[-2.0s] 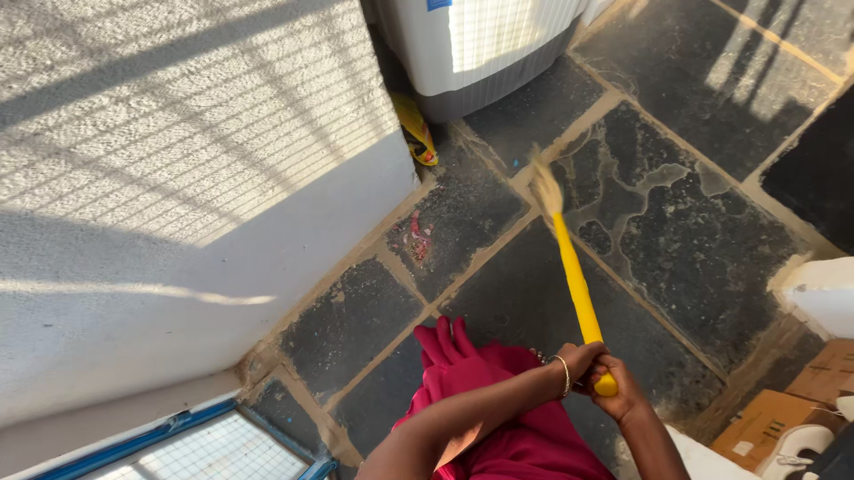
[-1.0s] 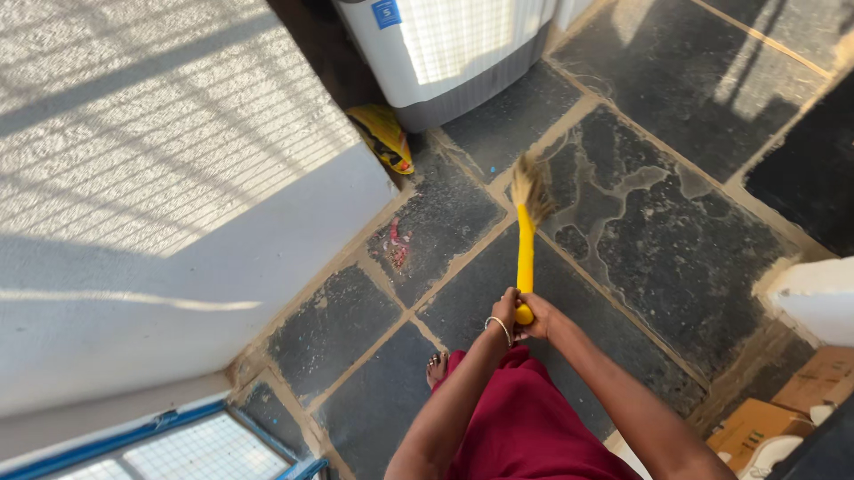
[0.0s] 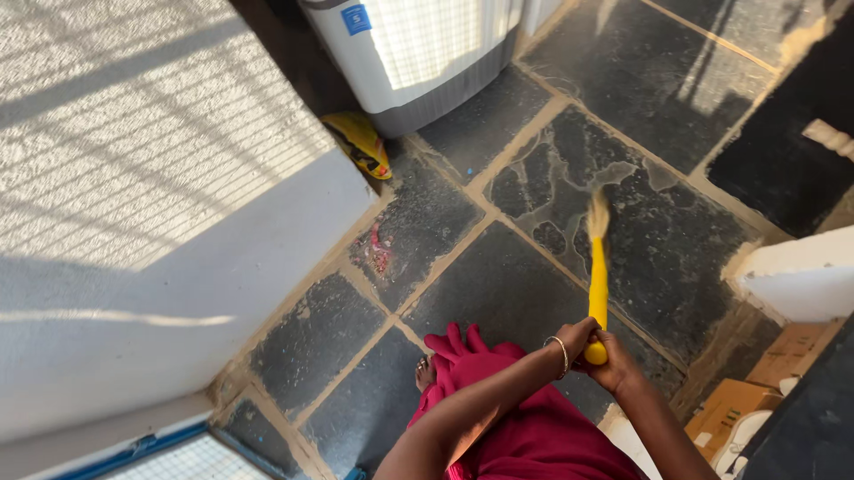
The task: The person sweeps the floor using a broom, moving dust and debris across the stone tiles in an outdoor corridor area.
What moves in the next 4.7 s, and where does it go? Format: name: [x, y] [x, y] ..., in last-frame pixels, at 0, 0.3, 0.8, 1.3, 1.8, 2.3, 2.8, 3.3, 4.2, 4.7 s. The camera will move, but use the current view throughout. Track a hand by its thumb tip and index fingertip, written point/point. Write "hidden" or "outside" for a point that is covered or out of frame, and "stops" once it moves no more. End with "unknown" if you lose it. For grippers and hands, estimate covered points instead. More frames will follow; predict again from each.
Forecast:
grass broom with yellow handle: [598, 271] [611, 303] [487, 244] [567, 233] [759, 323] [694, 208] [707, 174] [807, 197] [635, 152] [741, 168]
left hand: [596, 322]/[597, 337] [593, 327]/[594, 341] [487, 291]/[491, 301] [596, 295]/[591, 307] [709, 333]/[698, 345] [649, 242]/[649, 254] [705, 228]/[698, 239] [775, 237]/[765, 248] [694, 201]/[688, 211] [734, 211]/[730, 218]
right hand: [591, 326]/[578, 329] [589, 328]/[574, 329] [480, 298]/[476, 306] [584, 299]/[580, 302] [706, 330]/[687, 329] [635, 242]/[626, 247] [691, 237]/[681, 238] [764, 230]/[744, 231] [683, 205]/[668, 215] [713, 212]/[696, 220]

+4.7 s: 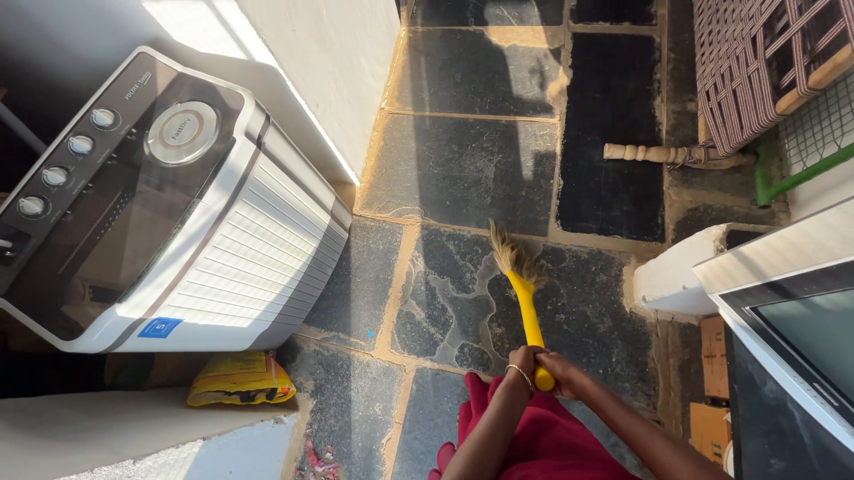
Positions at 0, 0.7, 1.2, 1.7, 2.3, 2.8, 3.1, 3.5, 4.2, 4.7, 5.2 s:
grass broom with yellow handle: [526, 301] [433, 365] [498, 316] [449, 371] [408, 432] outside outside outside outside outside outside
left hand: [544, 346]/[546, 349] [480, 375]/[486, 380] [531, 362]/[534, 367] [489, 407]/[491, 408] [490, 457]/[492, 462] outside outside outside outside outside outside
right hand: [529, 356]/[522, 366] [473, 388]/[475, 401] [520, 378]/[515, 388] [480, 427]/[485, 443] [489, 470]/outside outside outside outside outside outside outside

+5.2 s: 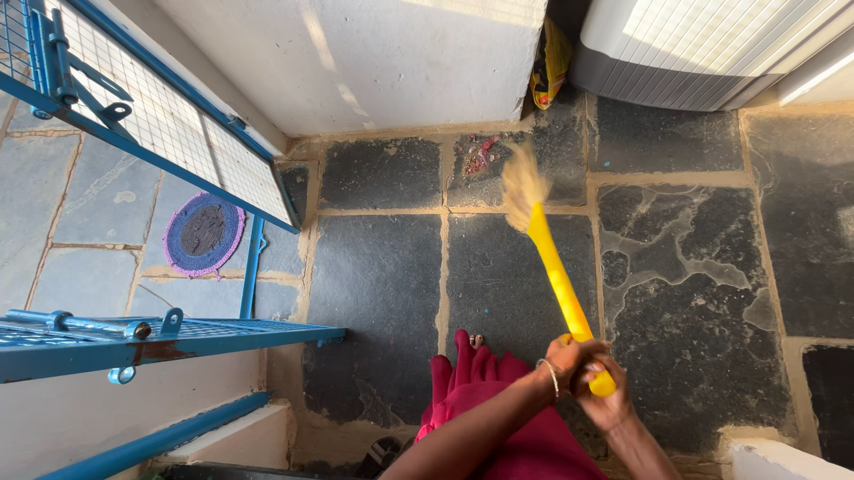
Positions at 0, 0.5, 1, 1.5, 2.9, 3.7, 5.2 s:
grass broom with yellow handle: [554, 264] [566, 283] [564, 233] [643, 300] [538, 264] [516, 268] [586, 276]
left hand: [600, 341]/[596, 345] [556, 313]/[567, 322] [581, 305]/[575, 315] [612, 312]/[600, 323] [539, 303]/[540, 312] [510, 306]/[513, 315] [549, 324]/[541, 331]
right hand: [595, 348]/[586, 345] [549, 315]/[559, 324] [562, 302]/[566, 310] [590, 310]/[577, 314] [525, 306]/[512, 310] [504, 302]/[487, 306] [537, 314]/[523, 310]

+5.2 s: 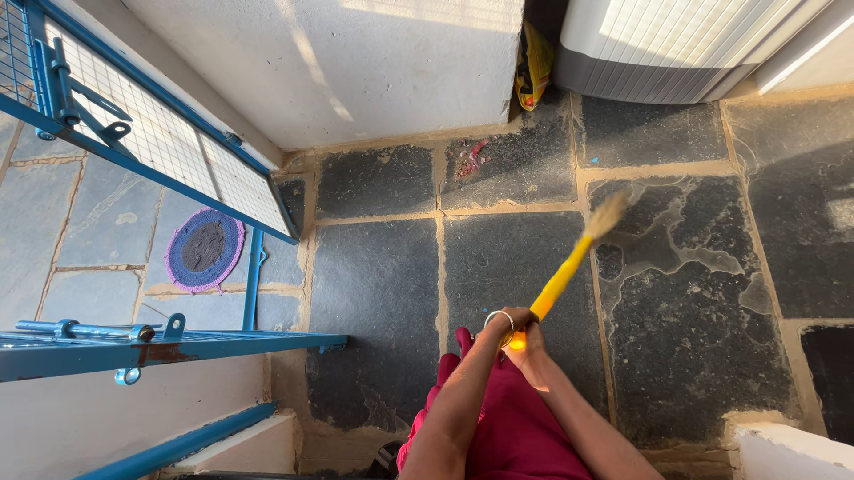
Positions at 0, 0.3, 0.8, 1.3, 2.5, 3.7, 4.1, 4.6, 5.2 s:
grass broom with yellow handle: [568, 268] [551, 302] [491, 245] [505, 289] [441, 289] [513, 242] [612, 277] [556, 258] [604, 236]
left hand: [534, 317]/[528, 325] [524, 332]/[523, 343] [500, 298]/[495, 306] [488, 327]/[485, 336] [495, 318]/[497, 331] [548, 306]/[545, 315] [571, 322]/[564, 330] [538, 297]/[535, 306] [565, 282]/[552, 288]
right hand: [522, 308]/[508, 304] [504, 325]/[486, 324] [488, 288]/[475, 291] [470, 322]/[454, 324] [481, 321]/[477, 332] [535, 308]/[525, 311] [558, 313]/[544, 308] [521, 290]/[506, 291] [557, 274]/[545, 264]

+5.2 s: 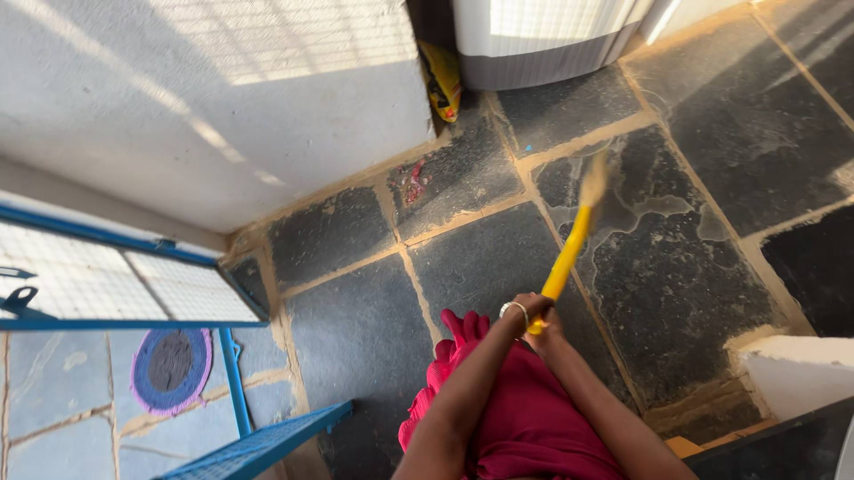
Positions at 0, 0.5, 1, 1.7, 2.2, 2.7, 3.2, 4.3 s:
grass broom with yellow handle: [571, 245] [595, 264] [546, 200] [721, 238] [612, 189] [663, 169] [700, 193] [536, 149]
left hand: [551, 303]/[541, 309] [564, 301]/[562, 296] [574, 249]/[569, 259] [677, 264]/[664, 271] [614, 235]/[607, 245] [665, 224]/[646, 235] [665, 213]/[642, 218] [583, 186]/[576, 199]
right hand: [541, 295]/[526, 288] [545, 287]/[528, 288] [560, 252]/[545, 258] [674, 251]/[651, 248] [598, 230]/[585, 238] [658, 214]/[638, 216] [651, 206]/[631, 204] [567, 194]/[564, 204]

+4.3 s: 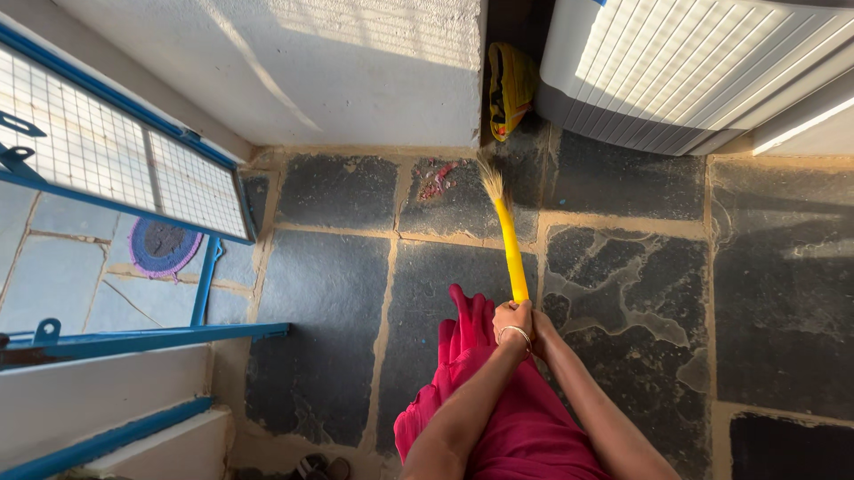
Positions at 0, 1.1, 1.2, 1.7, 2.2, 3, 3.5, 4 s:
grass broom with yellow handle: [510, 240] [482, 270] [512, 267] [597, 412] [624, 344] outside [814, 339] outside
left hand: [526, 304]/[518, 309] [485, 337]/[477, 337] [501, 348]/[491, 345] [542, 414]/[530, 403] [571, 377]/[556, 371] [725, 466]/[704, 446] [750, 377]/[727, 367] [830, 402]/[800, 388]
right hand: [513, 298]/[505, 307] [479, 327]/[464, 326] [494, 335]/[481, 331] [549, 396]/[536, 383] [565, 363]/[552, 359] [731, 453]/[713, 428] [757, 364]/[739, 349] [841, 395]/[826, 375]

